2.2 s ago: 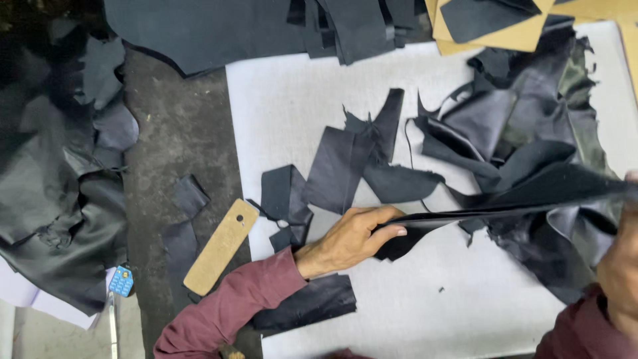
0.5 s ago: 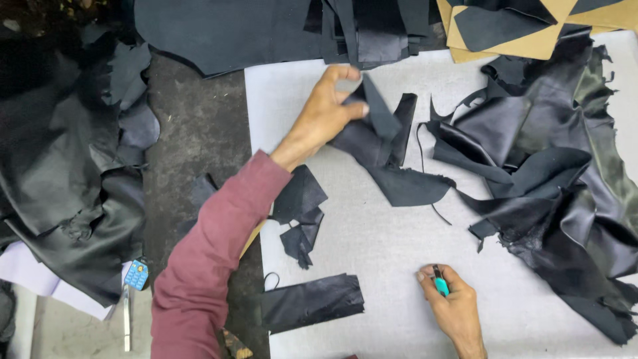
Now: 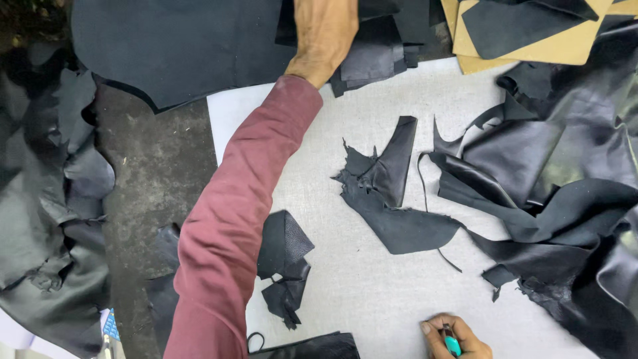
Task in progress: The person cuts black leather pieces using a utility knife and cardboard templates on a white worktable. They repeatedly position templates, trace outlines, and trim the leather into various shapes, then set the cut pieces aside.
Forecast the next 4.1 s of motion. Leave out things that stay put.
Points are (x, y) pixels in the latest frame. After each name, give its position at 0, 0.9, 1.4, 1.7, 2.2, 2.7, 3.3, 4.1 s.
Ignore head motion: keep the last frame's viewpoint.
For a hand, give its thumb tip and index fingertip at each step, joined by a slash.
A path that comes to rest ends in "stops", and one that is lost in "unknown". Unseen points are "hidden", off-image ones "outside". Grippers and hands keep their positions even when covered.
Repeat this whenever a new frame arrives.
teal utility knife: (452, 343) (426, 306) (429, 307) (437, 310) (348, 308) outside (171, 297) (273, 232)
stack of rectangular black leather strips: (309, 349) (309, 349) (309, 349) (309, 349) (309, 349) outside (168, 324) (157, 334)
right hand: (425, 328)/(430, 327) (416, 306)/(423, 299) (420, 312)/(426, 304) (415, 317)/(418, 303) (335, 333)/(340, 307) outside/(329, 350) (177, 295)/(163, 280) (255, 233)/(256, 228)

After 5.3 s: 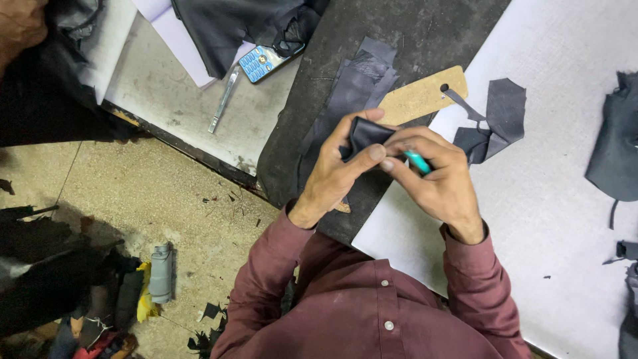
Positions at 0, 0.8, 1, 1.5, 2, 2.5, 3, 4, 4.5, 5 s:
teal utility knife: (417, 161) (413, 143) (436, 172) (426, 183) (383, 84) (548, 103) (421, 78) (516, 169) outside hidden
oblong cardboard template with a hole: (419, 98) (419, 98) (419, 98) (419, 98) (419, 98) (419, 98) (419, 98) (478, 160) outside outside
large black leather hide: (618, 150) (618, 150) (618, 150) (618, 150) (618, 150) (618, 150) (618, 150) (618, 150) outside outside
stack of rectangular black leather strips: (351, 98) (351, 98) (351, 98) (351, 98) (351, 98) (351, 98) (351, 98) (314, 119) (325, 123) (325, 123)
small black leather strip: (367, 137) (361, 161) (374, 158) (382, 170) (350, 117) (355, 112) (355, 112) (317, 115) hidden hidden
jagged black leather scrap with thin tail: (495, 120) (495, 120) (495, 120) (495, 120) (495, 120) (485, 130) (361, 115) (328, 109) (338, 112) (338, 112)
left hand: (376, 152)/(379, 118) (336, 161)/(347, 166) (352, 166)/(353, 159) (369, 192)/(370, 180) (313, 159)/(303, 153) (381, 177)/(356, 135) (349, 152)/(345, 148) (312, 140)/(284, 117) (582, 191)/(614, 161) (435, 185)/(430, 186)
right hand: (398, 148)/(402, 138) (388, 142)/(385, 140) (409, 154)/(412, 149) (382, 186)/(381, 166) (396, 87)/(398, 63) (504, 117)/(520, 116) (385, 95)/(392, 78) (493, 176)/(497, 176) outside outside

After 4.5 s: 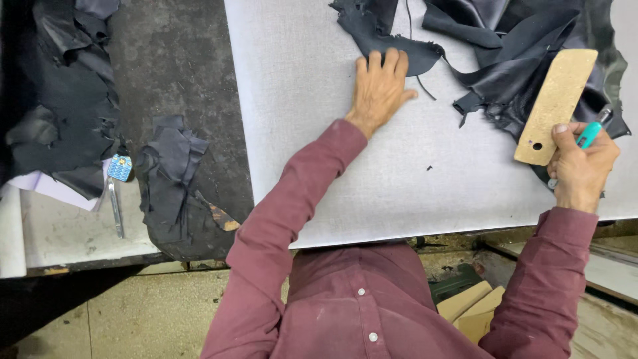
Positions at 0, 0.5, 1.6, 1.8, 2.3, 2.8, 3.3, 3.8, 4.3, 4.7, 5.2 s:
teal utility knife: (589, 135) hidden hidden (472, 143) (544, 118) (503, 146) (506, 140) (504, 149) (505, 139) (585, 131) (439, 179)
oblong cardboard template with a hole: (556, 106) (571, 107) hidden hidden hidden hidden hidden hidden hidden hidden hidden
large black leather hide: (518, 50) (513, 78) (552, 129) (552, 135) (535, 96) (469, 149) (469, 145) (530, 139) (599, 128) (594, 119) (542, 138)
left hand: (408, 89)/(400, 55) (288, 162)/(284, 165) (315, 130)/(292, 104) (309, 125)/(287, 114) (288, 79)/(277, 47) (319, 171)/(295, 146) (401, 213)/(388, 152) (326, 120)/(306, 86) (327, 122)/(317, 107) (364, 180)/(351, 181) (344, 154)/(337, 138)
right hand: (559, 123)/(564, 130) (562, 119)/(571, 110) (566, 155)/(575, 144) (465, 143)/(476, 131) (507, 107)/(519, 111) (479, 150)/(484, 145) (484, 139)/(484, 137) (474, 150)/(481, 152) (484, 146)/(486, 145) (539, 136)/(545, 137) (436, 175)/(438, 155)

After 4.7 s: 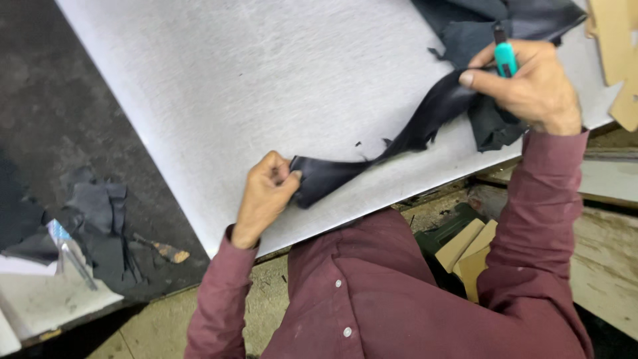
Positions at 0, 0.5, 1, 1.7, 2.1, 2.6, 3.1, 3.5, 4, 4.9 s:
teal utility knife: (504, 56) (375, 148) (549, 74) (502, 30) (449, 57) (387, 90) (327, 121) (352, 175) (314, 200) (353, 191)
oblong cardboard template with a hole: hidden hidden hidden (483, 10) (503, 66) (486, 74) (302, 151) (308, 146) (318, 139) (326, 140)
large black leather hide: (478, 55) (430, 91) (487, 35) (455, 16) (420, 74) (404, 103) (386, 122) stops
left hand: (297, 173)/(283, 178) (271, 151)/(256, 137) (375, 185)/(327, 132) (398, 156)/(346, 111) (328, 180)/(268, 148) (323, 200)/(275, 152) (281, 179)/(270, 151) (280, 176)/(276, 147) (293, 159)/(299, 127) (305, 163)/(311, 136)
right hand: (459, 75)/(468, 73) (372, 145)/(366, 123) (507, 70)/(566, 44) (476, 34)/(506, 15) (476, 72)/(482, 71) (499, 77)/(487, 82) (325, 130)/(324, 116) (346, 169)/(341, 153) (312, 198)/(311, 180) (331, 193)/(348, 193)

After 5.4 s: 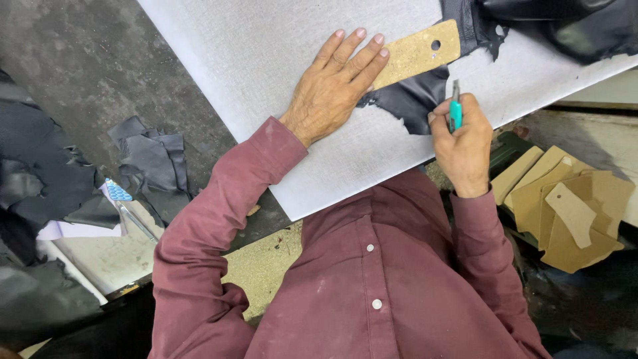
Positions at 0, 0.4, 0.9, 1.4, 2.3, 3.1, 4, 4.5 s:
teal utility knife: (456, 112) (445, 88) (458, 91) (510, 90) hidden (472, 82) (445, 82) (548, 65)
oblong cardboard template with a hole: (409, 56) (405, 56) (402, 60) (399, 65) (413, 62) (406, 59) (419, 60) (405, 61)
left hand: (369, 87)/(386, 52) (364, 92)/(381, 59) (342, 103)/(347, 77) (346, 105)/(354, 78) (363, 85)/(416, 46) (359, 86)/(390, 48) (391, 76)/(431, 45) (352, 105)/(408, 51)
right hand: (434, 116)/(442, 117) (443, 80)/(449, 46) (444, 85)/(448, 49) (504, 94)/(509, 76) (379, 119)/(357, 105) (470, 93)/(473, 79) (388, 115)/(367, 104) (530, 62)/(536, 54)

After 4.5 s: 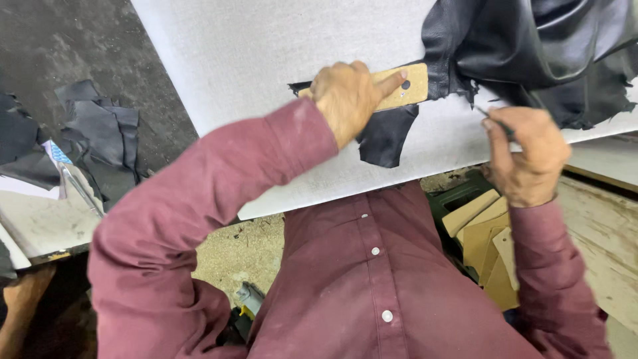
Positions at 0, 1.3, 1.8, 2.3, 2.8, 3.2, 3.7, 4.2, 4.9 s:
teal utility knife: (501, 126) (471, 81) (435, 77) (468, 120) (429, 155) (409, 68) (369, 105) (342, 84) (374, 149)
oblong cardboard template with a hole: (379, 90) (363, 93) (363, 95) (288, 31) stops
large black leather hide: (538, 55) (538, 55) (538, 55) (538, 55) (538, 55) (534, 43) (493, 54) stops
template-shaped black leather strip: hidden hidden hidden (388, 91) (336, 55) (318, 92) (303, 99) (303, 101) (288, 100)
triangular black leather offcut: hidden hidden hidden (384, 136) (393, 153) (396, 130) stops
left hand: (325, 117)/(388, 79) (400, 149)/(389, 98) (387, 111)/(399, 74) (365, 63)/(349, 18) (346, 35)/(322, 42) (323, 83)/(309, 85) (307, 87)/(290, 98) (307, 85)/(287, 102) (298, 83)/(280, 90)
right hand: (488, 118)/(493, 113) (475, 86)/(477, 75) (432, 94)/(438, 76) (456, 130)/(470, 118) (406, 144)/(427, 149) (380, 65)/(393, 31) (360, 101)/(362, 89) (352, 103)/(347, 87) (369, 136)/(367, 116)

